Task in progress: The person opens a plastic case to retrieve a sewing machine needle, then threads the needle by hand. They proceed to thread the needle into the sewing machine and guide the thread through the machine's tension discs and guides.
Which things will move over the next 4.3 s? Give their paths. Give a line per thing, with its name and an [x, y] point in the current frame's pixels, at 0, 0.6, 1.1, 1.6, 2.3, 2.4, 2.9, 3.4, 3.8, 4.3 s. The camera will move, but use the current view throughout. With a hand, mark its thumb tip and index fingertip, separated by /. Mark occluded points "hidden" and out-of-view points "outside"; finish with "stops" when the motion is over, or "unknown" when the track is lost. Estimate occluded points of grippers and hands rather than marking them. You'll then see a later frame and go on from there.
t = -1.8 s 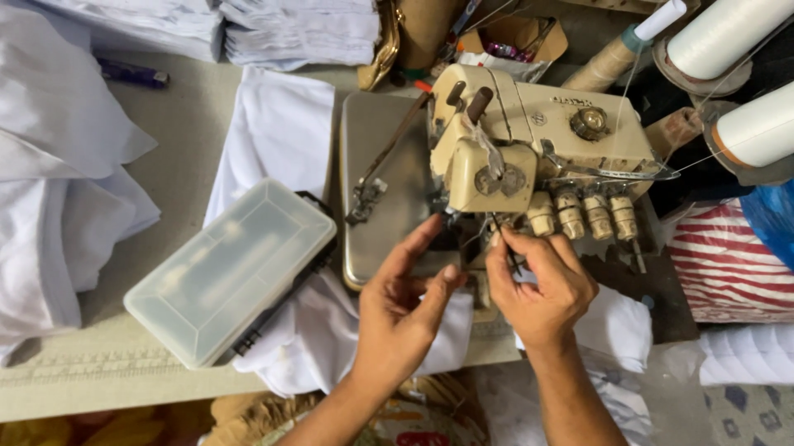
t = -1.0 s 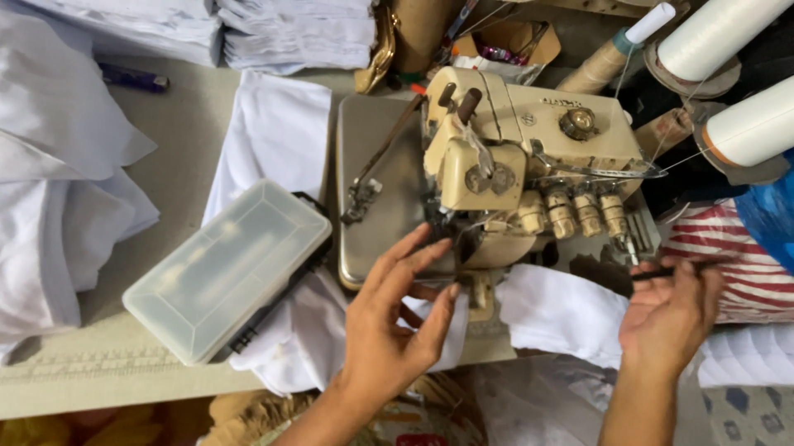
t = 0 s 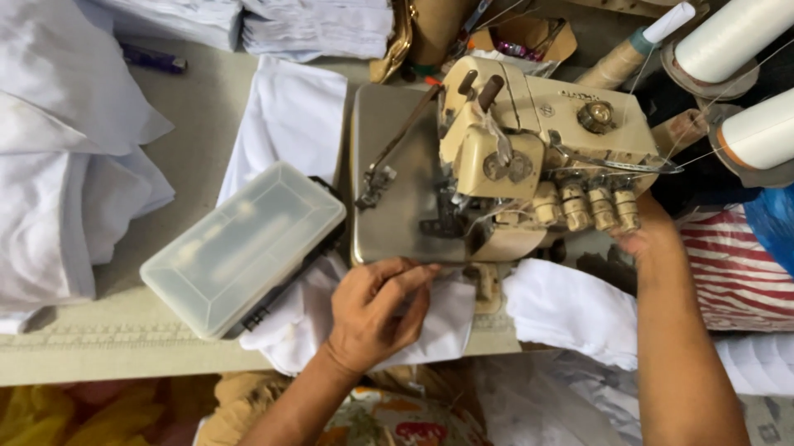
dark metal tweezers: hidden hidden hidden hidden [490, 265] [493, 263] [521, 246] [486, 245] [487, 266] [467, 286]
left hand: [423, 279]/[432, 269] [421, 279]/[432, 270] [421, 279]/[432, 268] [420, 283]/[429, 271] [418, 282]/[432, 270] [419, 281]/[432, 271] [444, 293]/[453, 280] [491, 252]/[477, 236] [462, 231]/[465, 230] [460, 234]/[467, 236]
right hand: [607, 173]/[603, 181] [607, 217]/[615, 202] [607, 225]/[611, 206] [687, 216]/[654, 203] [494, 257]/[506, 243] [496, 251]/[508, 240] [511, 251]/[519, 252] [494, 251]/[497, 256] [482, 289]/[491, 278] [474, 276]/[468, 271]

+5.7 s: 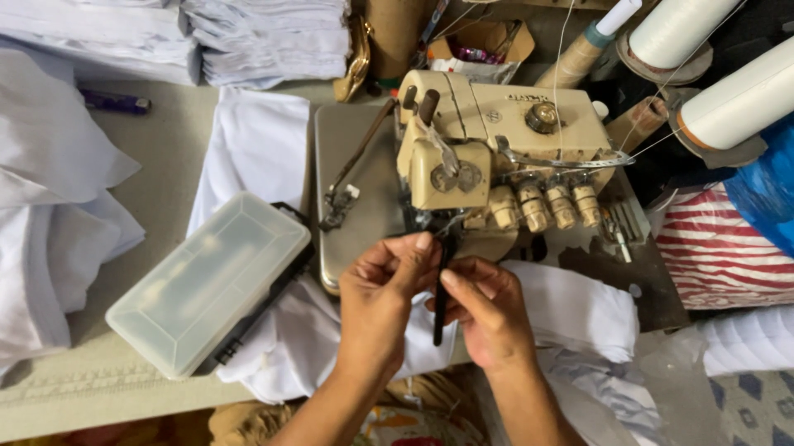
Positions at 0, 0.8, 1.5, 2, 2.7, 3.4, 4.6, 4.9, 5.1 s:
dark metal tweezers: [442, 286] [452, 266] [440, 256] stops
left hand: [423, 242]/[432, 243] [422, 267]/[418, 246] stops
right hand: [445, 276]/[443, 277] [463, 245]/[462, 241] [457, 235]/[459, 235] stops

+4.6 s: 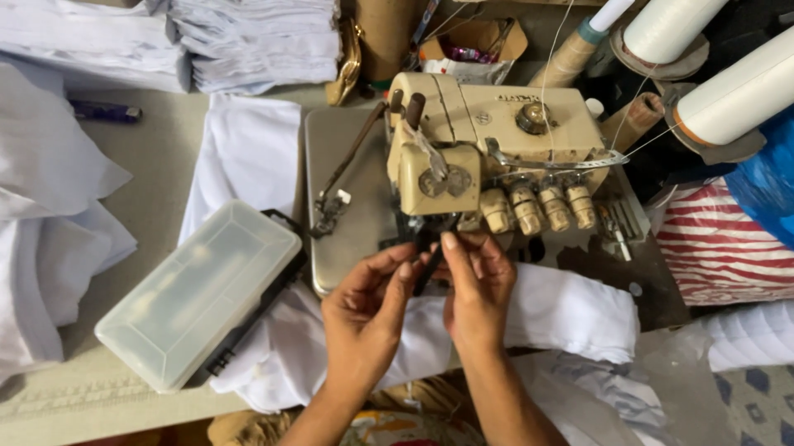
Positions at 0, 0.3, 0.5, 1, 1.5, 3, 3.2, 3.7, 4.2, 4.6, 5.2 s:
dark metal tweezers: [432, 264] [434, 264] [434, 265] [434, 264] [432, 264] [428, 265] [429, 267] [429, 267] [429, 265] [436, 270] [484, 247]
left hand: [409, 272]/[409, 250] [409, 270]/[409, 249] [410, 271]/[409, 249] [412, 272]/[411, 250] [411, 272]/[410, 250] [410, 272]/[410, 247] [408, 272]/[408, 247] [408, 273]/[408, 249] [408, 272]/[409, 249] [408, 283]/[406, 255] [382, 305]/[386, 290]
right hand: [449, 238]/[450, 239] [449, 237]/[448, 238] [448, 237]/[446, 239] [449, 237]/[447, 239] [447, 236]/[446, 238] [443, 238]/[448, 240] [442, 239]/[447, 242] [442, 238]/[446, 242] [442, 240]/[447, 240] [443, 254]/[445, 256] [486, 250]/[486, 236]

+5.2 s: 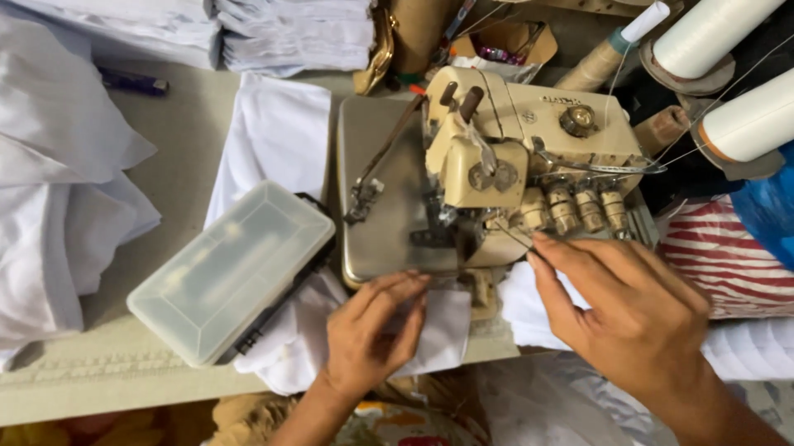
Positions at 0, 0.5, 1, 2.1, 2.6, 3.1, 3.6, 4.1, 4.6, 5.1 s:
dark metal tweezers: [531, 247] [501, 221] [492, 213] [490, 211] [492, 214] [484, 252] [522, 258] [505, 255] [499, 244] [501, 233]
left hand: [420, 298]/[425, 283] [414, 297]/[422, 283] [414, 294]/[422, 282] [411, 293]/[422, 281] [412, 294]/[422, 280] [460, 258]/[454, 222] [480, 229]/[479, 222] [479, 230]/[480, 223] [481, 232]/[480, 223] [480, 248]/[464, 219]
right hand: [531, 250]/[534, 236] [504, 219]/[507, 222] [497, 212]/[506, 230] [501, 206]/[514, 242] [498, 210]/[515, 248] [496, 253]/[498, 259] [515, 256]/[520, 248] [513, 256]/[517, 250] [509, 250]/[511, 244] [512, 234]/[518, 244]

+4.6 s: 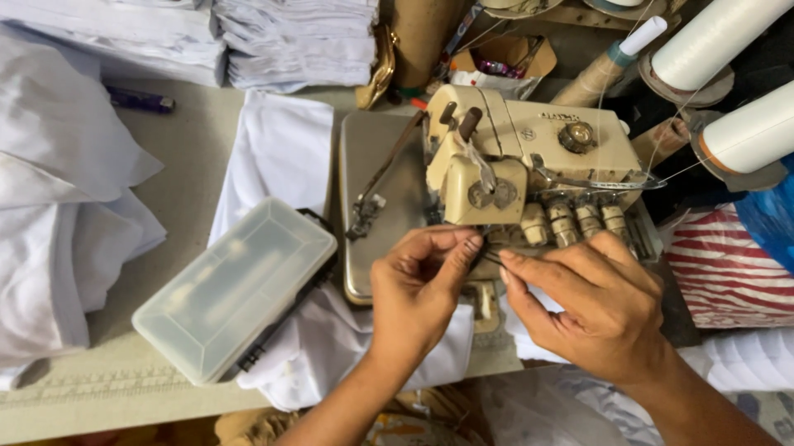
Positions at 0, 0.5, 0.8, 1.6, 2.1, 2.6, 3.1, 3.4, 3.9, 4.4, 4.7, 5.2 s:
dark metal tweezers: [495, 258] [496, 247] [502, 233] [495, 230] stops
left hand: [477, 245]/[476, 236] [476, 261]/[461, 232] [449, 271]/[439, 238] [456, 247]/[454, 226] [459, 243]/[458, 224] [459, 243]/[456, 230] [459, 236]/[454, 221] [460, 236]/[452, 217] [460, 236]/[454, 219] [461, 237]/[455, 219] [462, 237]/[455, 220] [459, 229]/[455, 215]
right hand: [505, 263]/[506, 257] [507, 247]/[513, 257] [515, 227]/[516, 248] [507, 222]/[527, 261] [507, 223]/[532, 267] [505, 223]/[528, 266] stops

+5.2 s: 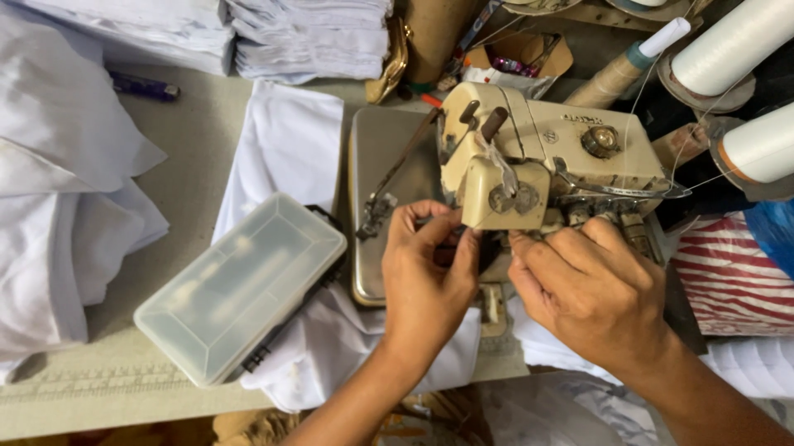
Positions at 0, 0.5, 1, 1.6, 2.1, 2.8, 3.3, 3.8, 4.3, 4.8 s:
dark metal tweezers: [506, 234] [509, 236] [515, 246] [517, 252] [513, 244] [520, 252] [509, 266] [511, 255] [513, 253] [530, 247]
right hand: [519, 226]/[539, 270] [521, 227]/[538, 264] [522, 241]/[523, 239] [517, 243]/[526, 252] [518, 238]/[529, 248] [525, 257]/[532, 252] [509, 277]/[522, 269] [508, 263]/[522, 256] [515, 265]/[523, 264] [537, 246]/[542, 271]

